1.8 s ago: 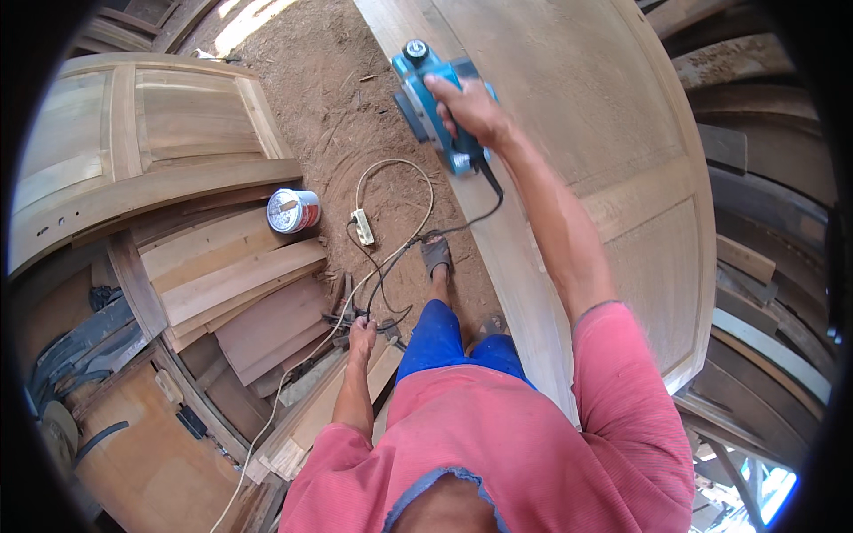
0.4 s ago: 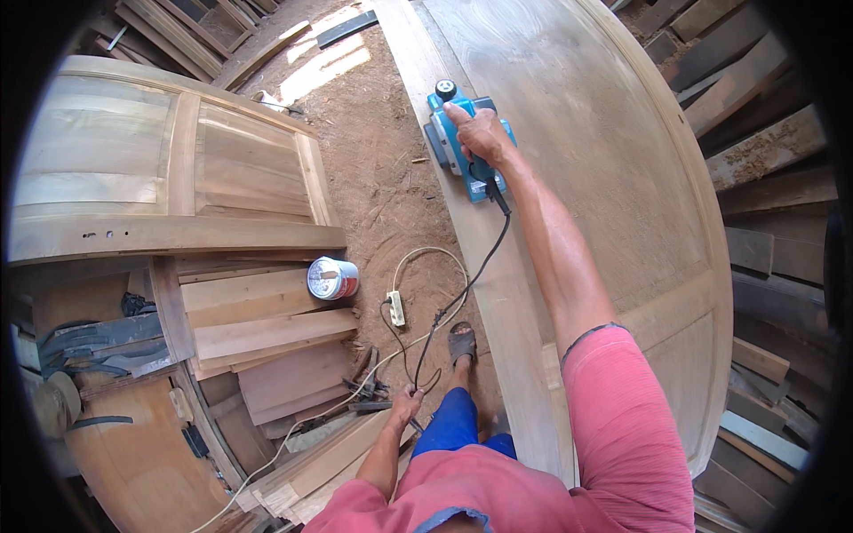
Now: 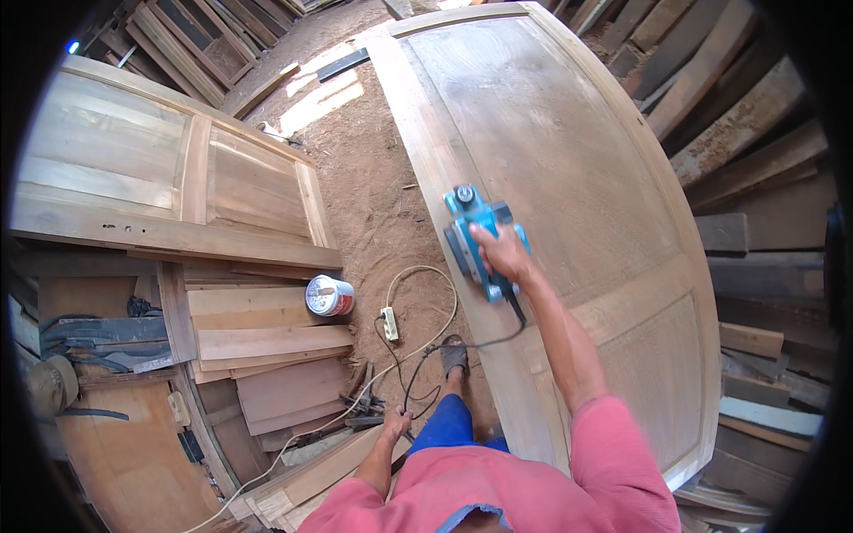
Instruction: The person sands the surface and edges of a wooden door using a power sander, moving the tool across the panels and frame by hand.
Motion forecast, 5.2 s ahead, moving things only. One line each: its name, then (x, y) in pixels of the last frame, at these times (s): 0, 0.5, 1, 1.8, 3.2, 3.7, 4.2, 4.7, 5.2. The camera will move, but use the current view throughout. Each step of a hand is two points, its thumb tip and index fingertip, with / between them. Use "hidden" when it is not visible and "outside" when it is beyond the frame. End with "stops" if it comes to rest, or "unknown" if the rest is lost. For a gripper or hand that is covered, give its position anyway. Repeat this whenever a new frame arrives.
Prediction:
teal electric planer: (482, 243) (540, 408) (494, 266) (456, 169) (560, 316) (579, 392) (535, 388) (593, 387) (598, 413)
black power cord: (432, 349) (473, 424) (435, 379) (420, 330) (502, 398) (527, 465) (485, 450) (508, 430) (475, 435)
left hand: (413, 411)/(410, 414) (426, 426)/(419, 426) (410, 409)/(405, 412) (414, 384)/(410, 383) (502, 350)/(519, 326) (495, 350)/(516, 336) (486, 321)/(493, 289) (458, 416)/(487, 400) (465, 424)/(483, 399)
right hand: (471, 228)/(481, 247) (536, 436)/(539, 426) (486, 260)/(492, 275) (441, 143)/(451, 166) (585, 309)/(568, 315) (592, 394)/(575, 395) (526, 401)/(513, 402) (620, 411)/(604, 395) (626, 439)/(610, 420)

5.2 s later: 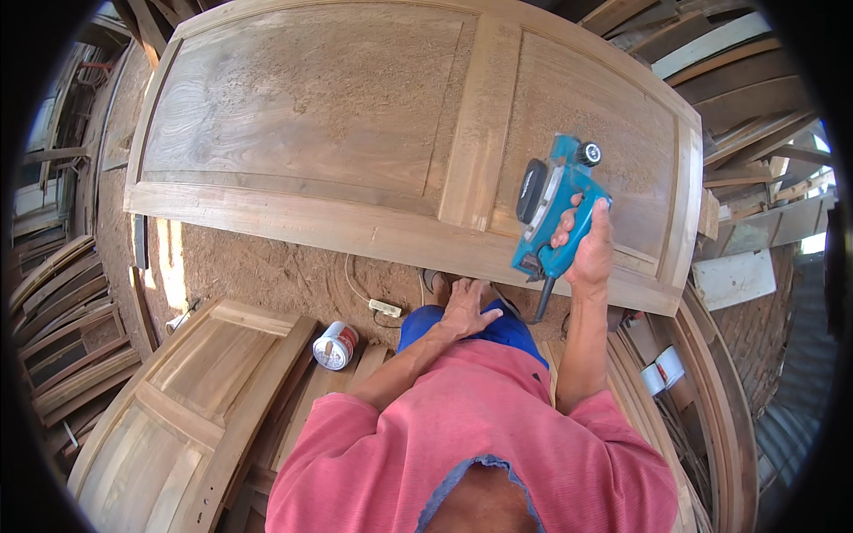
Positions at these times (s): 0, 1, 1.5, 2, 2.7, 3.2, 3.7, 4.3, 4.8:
teal electric planer: (560, 208) (547, 224) (515, 218) (488, 252) (503, 101) (481, 215) (483, 164) (500, 22) (496, 58)
black power cord: (513, 309) (366, 284) (375, 278) (407, 305) (476, 242) (474, 303) (474, 252) (456, 204) (422, 230)
left hand: (497, 312)/(485, 282) (249, 281)/(257, 288) (250, 298)/(243, 296) (273, 276)/(263, 272) (361, 181)/(333, 163) (361, 180)/(332, 164) (360, 184)/(332, 168) (358, 194)/(329, 176) (363, 188)/(334, 169)
right hand: (608, 200)/(577, 200) (574, 199)/(561, 210) (528, 197)/(519, 209) (491, 258)/(484, 272) (513, 70)/(504, 91) (483, 221)/(475, 234) (485, 162)/(477, 183) outside/(502, 15) (505, 35)/(499, 55)

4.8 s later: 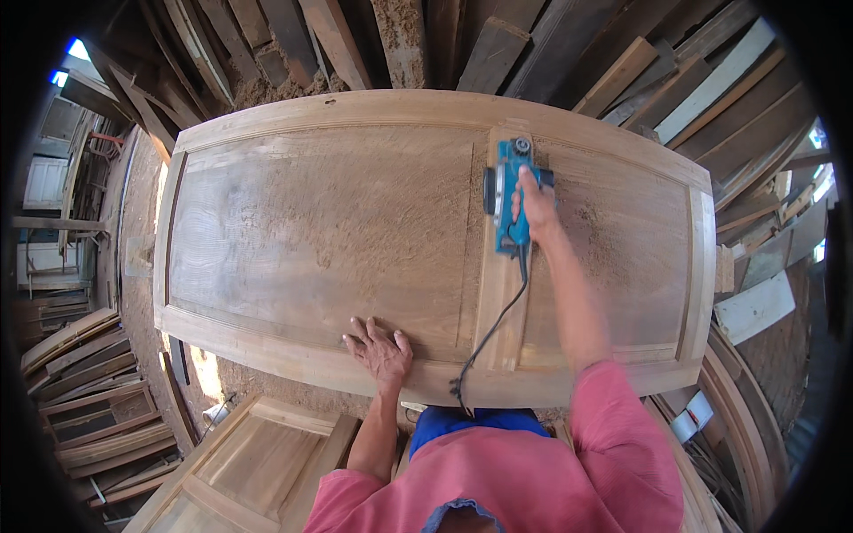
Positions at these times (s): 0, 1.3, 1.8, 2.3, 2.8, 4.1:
teal electric planer: (514, 195) (513, 394) (531, 290) (520, 320) (509, 332) (217, 338)
black power cord: (458, 384) (504, 468) (516, 400) (455, 395) (491, 416) (330, 363)
left hand: (398, 335)/(368, 318) (394, 327)/(365, 310) (399, 324)/(369, 306) (404, 364)/(377, 341) (387, 397)/(365, 393) (377, 428)/(386, 427)
right hand: (521, 168)/(517, 189) (515, 410)/(509, 417) (532, 276)/(523, 285) (542, 298)/(532, 309) (501, 325)/(504, 333) (198, 333)/(214, 334)

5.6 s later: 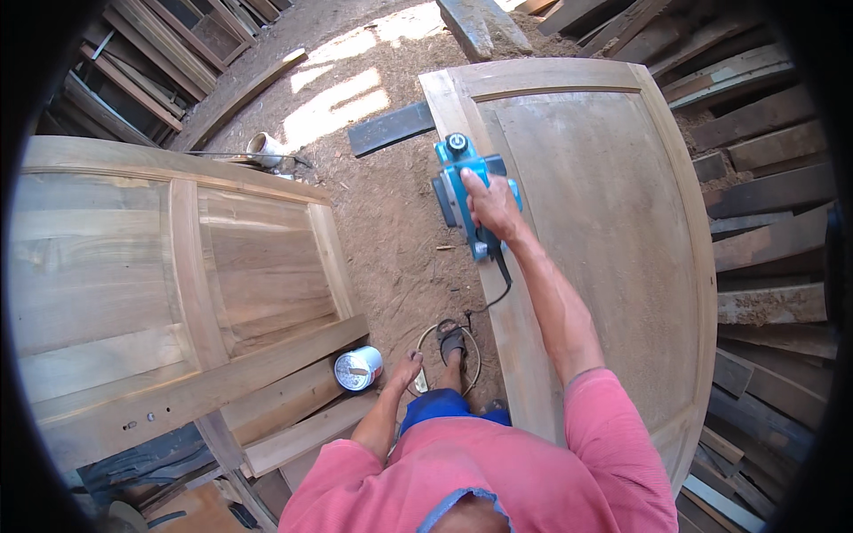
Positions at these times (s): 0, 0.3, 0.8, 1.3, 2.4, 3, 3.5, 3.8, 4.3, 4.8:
teal electric planer: (471, 195) (479, 179) (523, 332) (530, 360) (545, 492) (593, 467) (612, 459) (568, 419) (535, 305) (534, 302)
black power cord: (469, 313) (455, 283) (514, 415) (514, 436) (519, 443) (505, 461) (451, 413) (431, 415) (429, 315) (447, 329)
white power strip with cream cable: (420, 380) (420, 380) (420, 380) (420, 380) (420, 380) (420, 380) (420, 380) (397, 403) (377, 292) (371, 310)
left hand: (418, 353)/(415, 351) (430, 349)/(427, 347) (476, 368)/(486, 338) unknown
right hand: (463, 172)/(471, 200) (464, 149)/(468, 174) (521, 327)/(519, 340) (532, 350)/(526, 360) (584, 499)/(560, 480) (624, 470)/(608, 459) (630, 461)/(616, 445) (598, 412)/(578, 406) (554, 299)/(540, 309) (538, 310)/(535, 325)

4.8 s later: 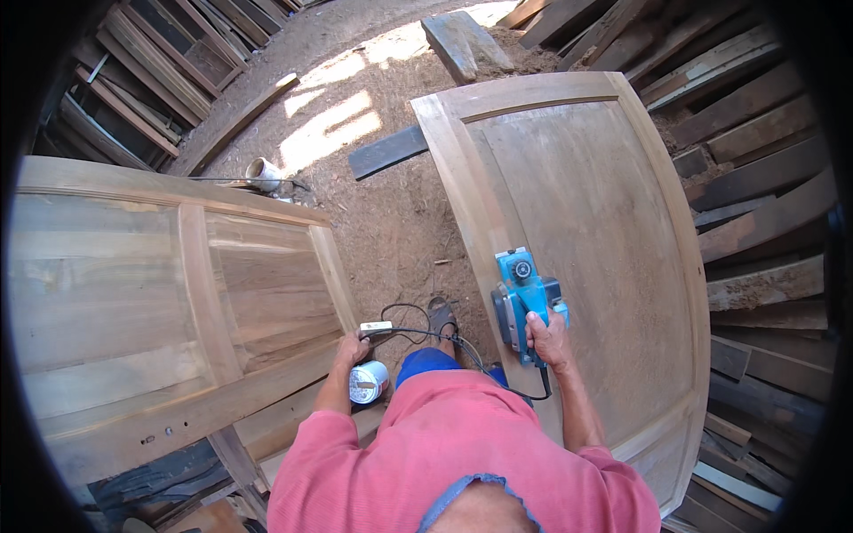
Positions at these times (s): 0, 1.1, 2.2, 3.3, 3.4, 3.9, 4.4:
teal electric planer: (528, 304) (452, 119) (485, 255) (494, 225) (505, 263) (466, 156) (458, 123)
black power cord: (450, 338) (427, 272) (453, 334) (454, 318) (456, 328) (438, 294) (417, 272)
left hand: (369, 340)/(367, 336) (399, 343)/(393, 346) (417, 355)/(410, 355) (412, 351)/(405, 354) (415, 351)/(408, 353) (413, 333)/(408, 334) (409, 331)/(403, 333)
right hand: (532, 310)/(531, 325) (444, 92)/(453, 117) (483, 270)/(483, 279) (493, 233)/(497, 251) (506, 276)/(508, 290) (460, 144)/(466, 167) (453, 103)/(458, 127)

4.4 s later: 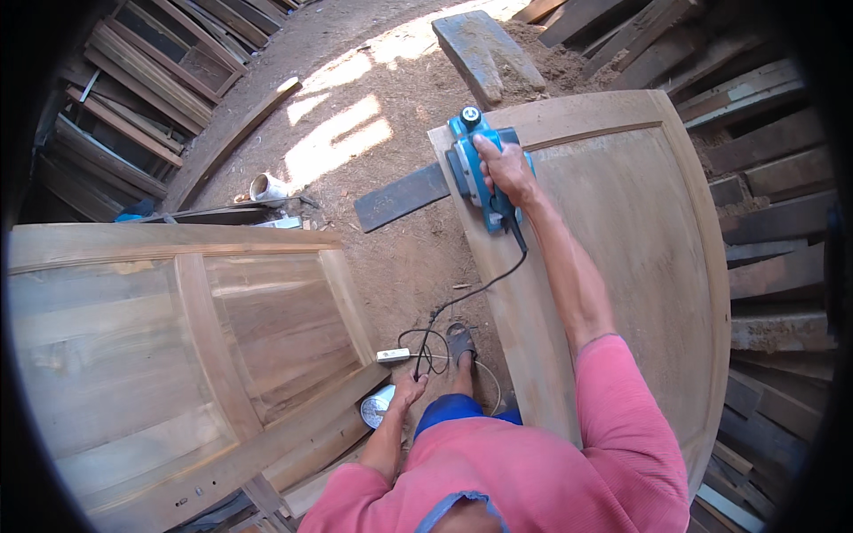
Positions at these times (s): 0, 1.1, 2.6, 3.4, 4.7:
teal electric planer: (485, 168) (485, 168) (475, 180) (530, 338) (501, 158)
black power cord: (436, 312) (447, 344) (436, 326) (446, 338) (480, 257)
left hand: (428, 375)/(422, 374) (428, 373)/(422, 374) (431, 368)/(424, 363) (383, 331)/(379, 329) (372, 212)/(357, 195)
right hand: (479, 142)/(485, 171) (473, 144)/(483, 174) (458, 156)/(470, 185) (541, 335)/(535, 345) (509, 146)/(507, 170)

